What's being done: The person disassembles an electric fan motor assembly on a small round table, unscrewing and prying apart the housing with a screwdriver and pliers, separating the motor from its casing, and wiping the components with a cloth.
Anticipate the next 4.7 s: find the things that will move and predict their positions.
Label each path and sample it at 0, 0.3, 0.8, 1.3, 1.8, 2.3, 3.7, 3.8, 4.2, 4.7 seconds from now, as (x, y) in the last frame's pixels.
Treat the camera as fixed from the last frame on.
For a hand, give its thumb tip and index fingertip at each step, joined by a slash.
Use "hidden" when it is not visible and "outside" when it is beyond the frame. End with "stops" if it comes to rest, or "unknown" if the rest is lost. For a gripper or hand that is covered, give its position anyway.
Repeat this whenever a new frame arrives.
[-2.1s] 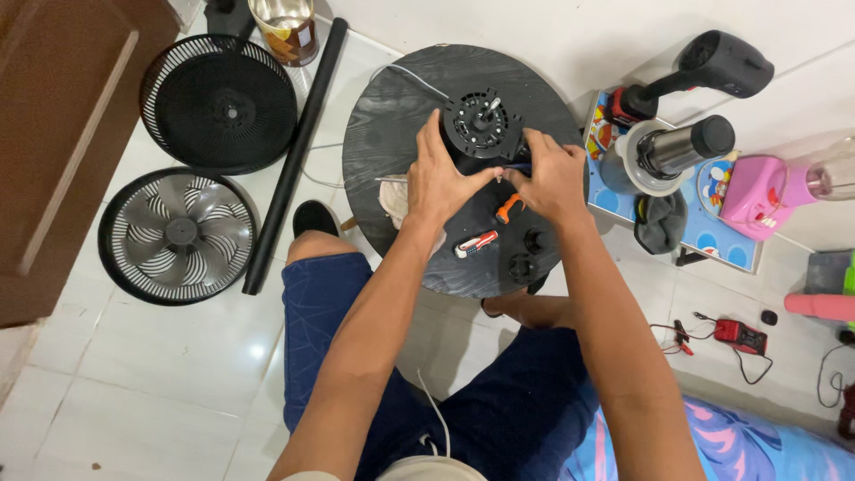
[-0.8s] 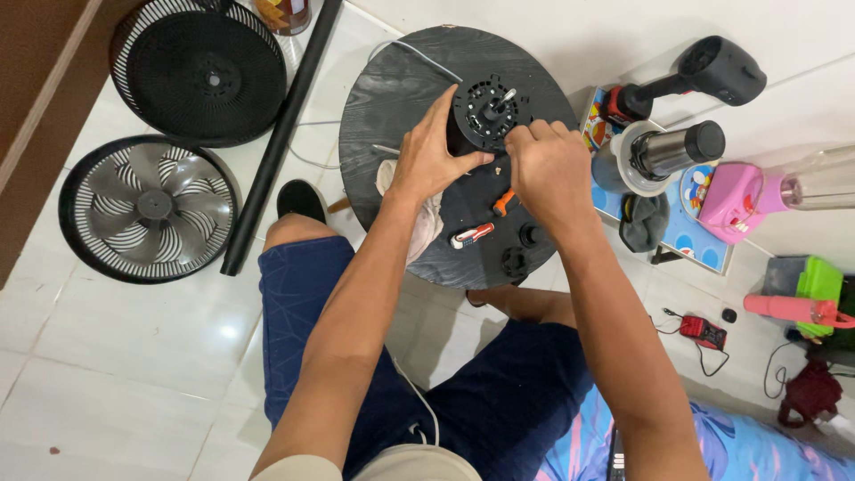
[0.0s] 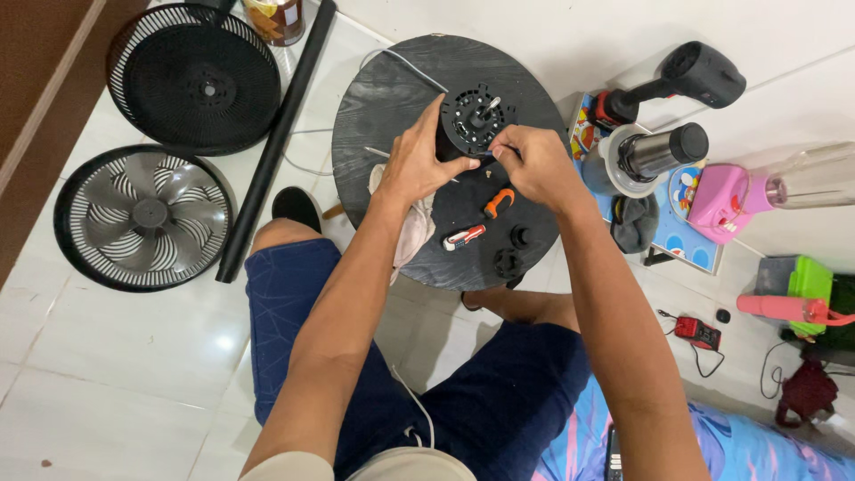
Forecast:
small blue screwdriver: (489, 152) (487, 153) (484, 154) (484, 155) (483, 153) (480, 152) (472, 160) (472, 159) (486, 161) (501, 162)
long metal screwdriver shaft: (381, 152) (381, 152) (381, 152) (409, 172) (414, 167) (392, 168) (383, 162) (382, 161) (375, 149) (375, 144)
left hand: (476, 167)/(442, 92) (474, 167)/(439, 91) (446, 160)/(431, 101) (443, 168)/(440, 160) (449, 159)/(435, 134) (463, 117)/(434, 113) stops

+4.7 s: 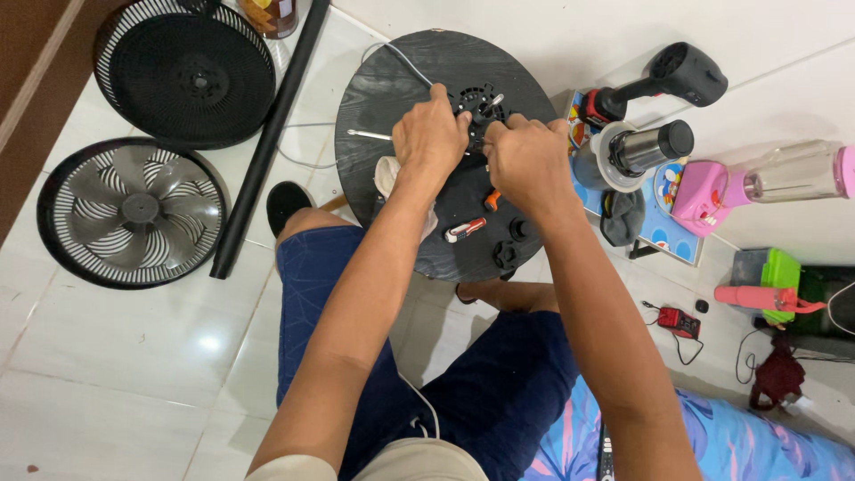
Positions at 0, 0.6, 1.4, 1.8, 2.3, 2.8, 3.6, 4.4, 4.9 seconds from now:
black fan motor assembly: (477, 116) (481, 120) (485, 115) (485, 111) (494, 127) stops
small blue screwdriver: (506, 156) (522, 158) (539, 126) (537, 111) (547, 116) (497, 152) hidden hidden (495, 158)
long metal screwdriver shaft: (386, 136) (390, 147) (418, 166) (407, 157) (408, 168) (413, 168) (395, 159) (437, 160) (410, 163)
left hand: (468, 114)/(441, 106) (452, 109)/(434, 112) (463, 143)/(458, 147) (445, 137)/(439, 111) (444, 146)/(449, 134) (452, 156)/(449, 151) (456, 156)/(455, 112) (463, 112)/(446, 115) (481, 120)/(446, 117)
right hand: (492, 146)/(496, 147) (507, 152)/(509, 150) (521, 126)/(526, 121) (520, 114)/(524, 109) (534, 117)/(542, 106) (514, 147)/(512, 148) (508, 161)/(498, 152) (509, 166)/(498, 156) (513, 162)/(508, 156)

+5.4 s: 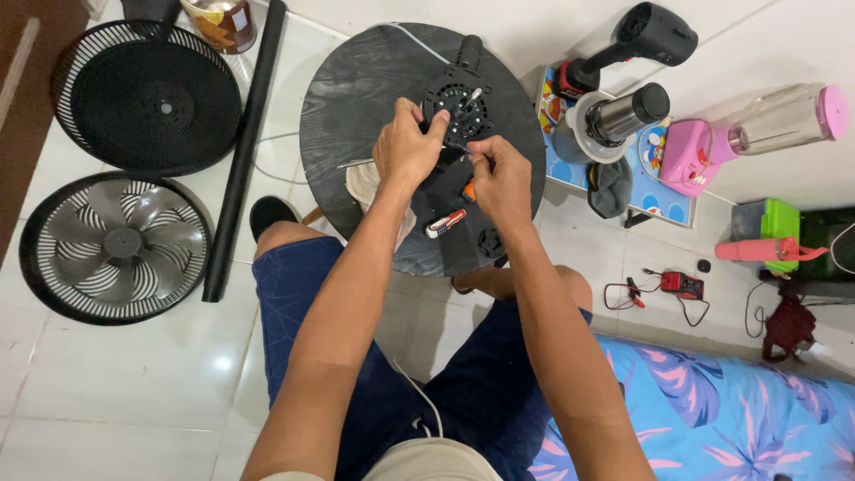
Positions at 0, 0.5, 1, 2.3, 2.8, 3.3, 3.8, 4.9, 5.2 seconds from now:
black fan motor assembly: (456, 112) (455, 113) (460, 114) (461, 110) (460, 115) (461, 116) (458, 116) (462, 131) (456, 128)
small blue screwdriver: (464, 148) (440, 199) (496, 159) (490, 142) (493, 143) (494, 145) (501, 133) (497, 159) (458, 141)
long metal screwdriver shaft: (374, 160) (371, 158) (371, 166) (401, 156) (400, 162) (401, 162) (400, 173) (374, 175) (381, 169)
left hand: (444, 113)/(416, 121) (443, 115)/(416, 120) (445, 118)/(419, 129) (468, 152)/(423, 86) (467, 160)/(423, 94) (468, 162)/(421, 94) (465, 172)/(417, 111) (445, 178)/(421, 115) (421, 155)/(409, 134)
right hand: (476, 154)/(473, 148) (449, 201)/(446, 195) (475, 157)/(488, 145) (472, 138)/(474, 153) (472, 144)/(476, 155) (473, 146)/(475, 156) (490, 134)/(490, 151) (506, 166)/(499, 160) (471, 147)/(467, 140)

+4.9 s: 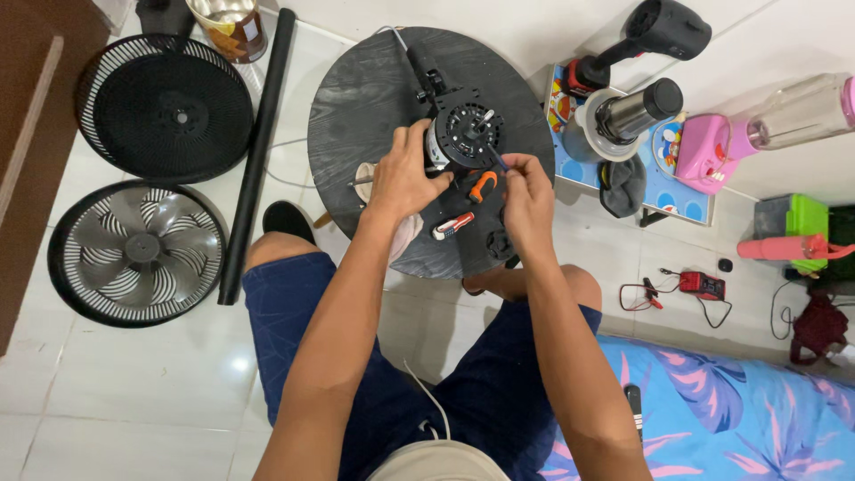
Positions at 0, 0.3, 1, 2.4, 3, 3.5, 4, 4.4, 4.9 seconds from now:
small blue screwdriver: (501, 160) (460, 143) hidden hidden hidden hidden (544, 140) hidden hidden
long metal screwdriver shaft: (378, 179) (386, 173) (375, 157) (377, 146) (376, 141) (372, 137) (373, 136) (374, 139) (374, 147)
left hand: (449, 180)/(424, 118) (425, 158)/(413, 138) (420, 147)/(421, 140) (449, 106)/(432, 131) (454, 113)/(439, 133) (455, 115)/(439, 131) (457, 113)/(440, 130) (457, 116)/(440, 134) (457, 121)/(441, 139)
right hand: (510, 168)/(503, 161) (473, 150)/(468, 142) (470, 146)/(463, 138) (462, 163)/(462, 157) (474, 165)/(471, 160) (481, 159)/(469, 148) (533, 147)/(534, 138) (513, 143)/(511, 162) (503, 130)/(504, 159)

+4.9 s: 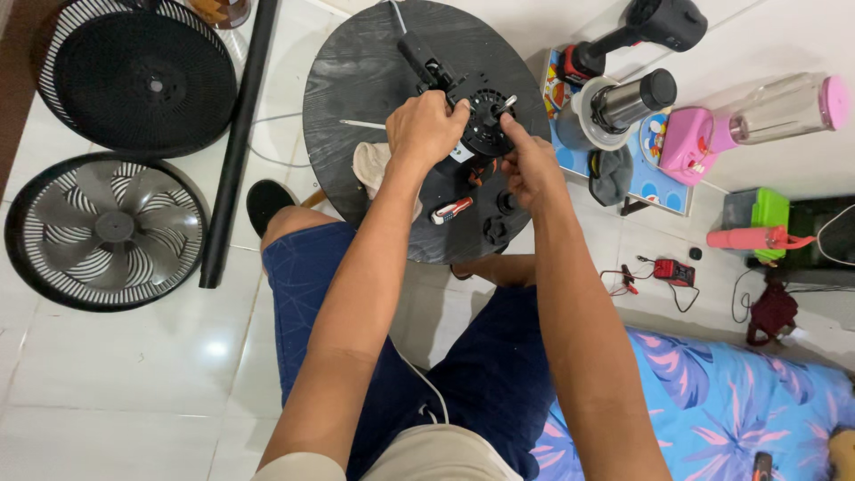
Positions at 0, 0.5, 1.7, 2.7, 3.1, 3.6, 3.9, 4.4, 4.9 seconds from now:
small blue screwdriver: hidden hidden hidden hidden (536, 129) (534, 132) (483, 126) (477, 125) (475, 121)
long metal screwdriver shaft: (378, 126) (383, 132) (400, 167) (395, 169) (396, 168) (405, 156) (404, 159) (410, 159) (399, 157)
left hand: (466, 103)/(448, 120) (470, 107)/(449, 126) (492, 170)/(436, 96) (477, 157)/(450, 95) (480, 157)/(450, 94) (442, 131)/(437, 120) (439, 129)/(439, 128) (450, 127)/(447, 123) (445, 99)/(440, 107)
right hand: (511, 114)/(509, 143) (508, 120)/(510, 148) (510, 118)/(511, 142) (519, 108)/(527, 125) (540, 103)/(539, 122) (541, 145)/(534, 131) (503, 132)/(497, 123) (505, 132)/(490, 119) (500, 130)/(490, 118)

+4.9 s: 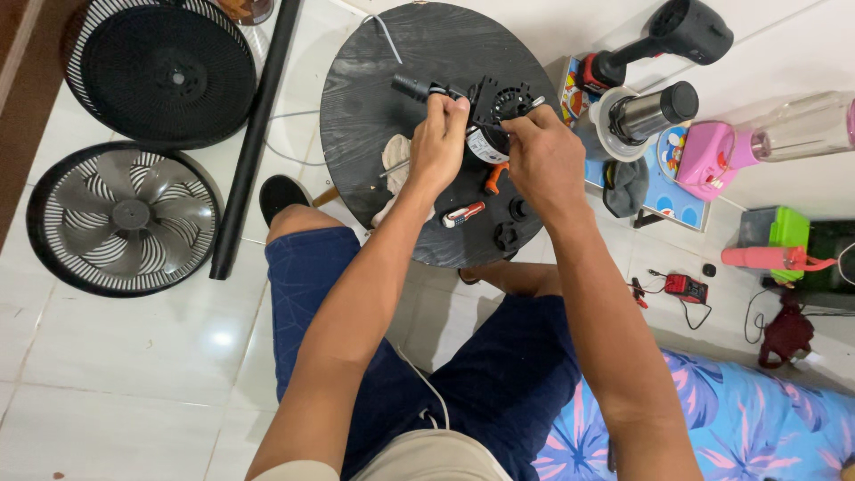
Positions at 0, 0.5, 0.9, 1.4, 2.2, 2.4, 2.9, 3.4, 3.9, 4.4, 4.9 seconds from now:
black fan motor assembly: (500, 119) (501, 117) (502, 115) (499, 116) (503, 118) (503, 119) (508, 119) (508, 117) (530, 115) (504, 110) (517, 113)
small blue screwdriver: (492, 127) (491, 124) (490, 123) (498, 124) (511, 126) (554, 113) (565, 101) (563, 133) (547, 164) (560, 164) (500, 161)
left hand: (462, 104)/(456, 112) (459, 107)/(462, 118) (469, 91)/(462, 122) (486, 96)/(463, 124) (474, 122)/(461, 124) (474, 124)/(462, 123) (471, 92)/(457, 102) (470, 108)/(455, 104) (531, 160)/(482, 73) (501, 80)/(477, 42) (501, 162)/(485, 53)
right hand: (516, 137)/(506, 125) (511, 132)/(504, 123) (509, 131)/(503, 125) (512, 122)/(504, 118) (523, 134)/(508, 115) (545, 117)/(549, 98) (563, 106)/(562, 105) (561, 137)/(556, 133) (550, 178)/(547, 167) (563, 173)/(562, 162) (494, 165)/(507, 155)

